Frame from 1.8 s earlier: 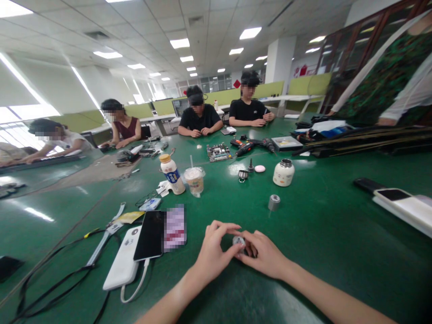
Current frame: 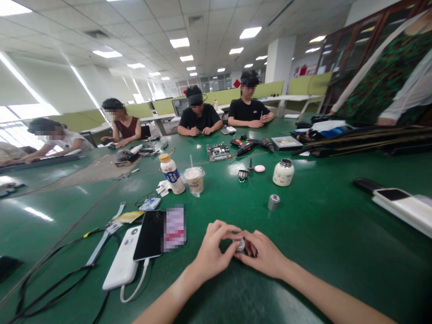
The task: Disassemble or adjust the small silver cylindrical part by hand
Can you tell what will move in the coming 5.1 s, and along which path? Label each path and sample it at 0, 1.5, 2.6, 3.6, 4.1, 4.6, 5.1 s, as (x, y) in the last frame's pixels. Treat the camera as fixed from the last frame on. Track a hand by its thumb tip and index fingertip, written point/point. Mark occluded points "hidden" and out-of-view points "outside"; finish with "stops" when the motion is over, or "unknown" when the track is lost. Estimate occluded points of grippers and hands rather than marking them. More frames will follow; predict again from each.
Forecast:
left hand: (235, 242)/(241, 233) (235, 239)/(232, 226) (236, 237)/(233, 229) (236, 238)/(231, 224) (230, 244)/(238, 224) (234, 246)/(242, 229) (230, 231)/(228, 223)

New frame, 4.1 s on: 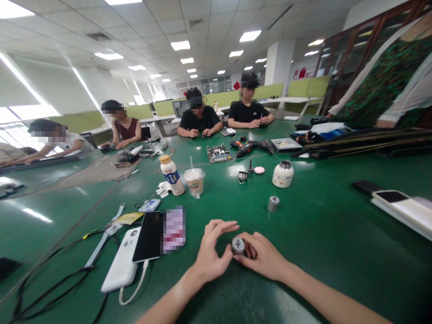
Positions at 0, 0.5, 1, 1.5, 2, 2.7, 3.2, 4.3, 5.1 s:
left hand: (230, 246)/(238, 226) (234, 248)/(242, 230) (229, 233)/(227, 224) (223, 229)/(222, 222) (237, 242)/(236, 229) (238, 245)/(236, 226) (222, 229)/(221, 217) (232, 245)/(235, 226) (223, 230)/(222, 220)

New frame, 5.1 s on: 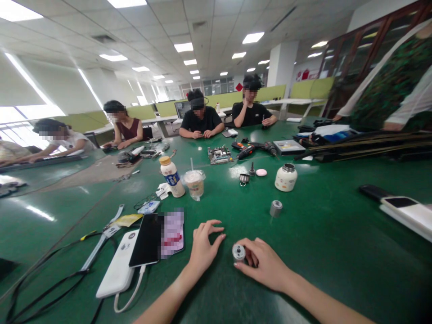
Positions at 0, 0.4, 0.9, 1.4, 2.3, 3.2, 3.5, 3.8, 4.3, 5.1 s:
left hand: (223, 235)/(222, 225) (228, 238)/(223, 226) (234, 254)/(236, 237) (236, 254)/(239, 237) (224, 237)/(222, 224) (234, 256)/(238, 234) (234, 254)/(240, 237) (236, 250)/(237, 233) (236, 248)/(234, 233) (228, 238)/(225, 229)

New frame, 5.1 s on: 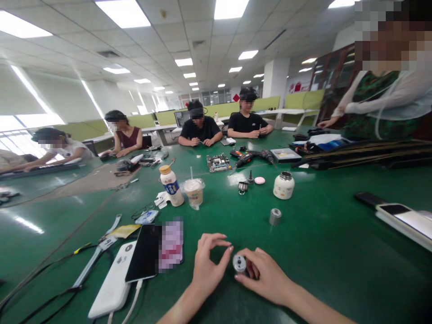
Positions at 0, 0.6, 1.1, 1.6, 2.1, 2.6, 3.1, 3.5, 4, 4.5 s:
left hand: (228, 248)/(225, 239) (236, 261)/(234, 251) (235, 264)/(238, 254) (240, 263)/(238, 249) (237, 261)/(237, 249) stops

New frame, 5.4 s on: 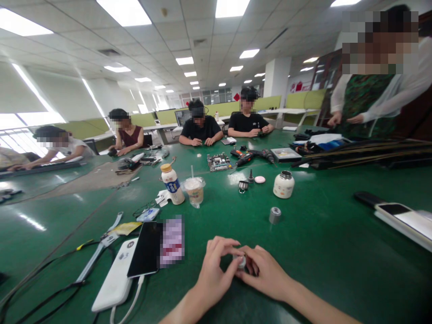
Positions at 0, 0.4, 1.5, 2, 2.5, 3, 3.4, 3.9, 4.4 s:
left hand: (237, 257)/(239, 246) (225, 248)/(226, 236) (238, 260)/(236, 244) (221, 242)/(220, 232) (229, 245)/(224, 233) (234, 260)/(239, 249) (239, 261)/(239, 244) (237, 259)/(240, 243) (229, 247)/(236, 258)

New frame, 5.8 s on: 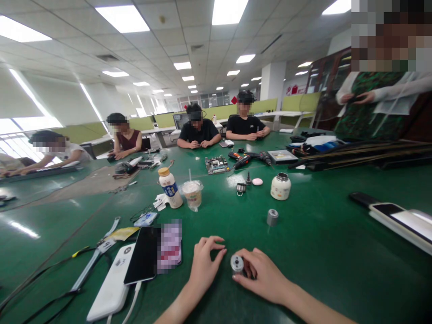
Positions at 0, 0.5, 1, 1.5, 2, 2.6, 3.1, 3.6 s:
left hand: (223, 249)/(225, 243) (227, 250)/(225, 242) (233, 265)/(238, 255) (234, 259)/(235, 255) (222, 249)/(222, 242) (233, 260)/(232, 257) (234, 262)/(236, 260) (245, 273)/(236, 251)
right hand: (235, 279)/(237, 268) (235, 278)/(237, 268) (235, 277)/(237, 268) (235, 276)/(236, 267) (234, 278)/(235, 267) (234, 276)/(236, 268) (236, 276)/(239, 270) (246, 279)/(234, 255)

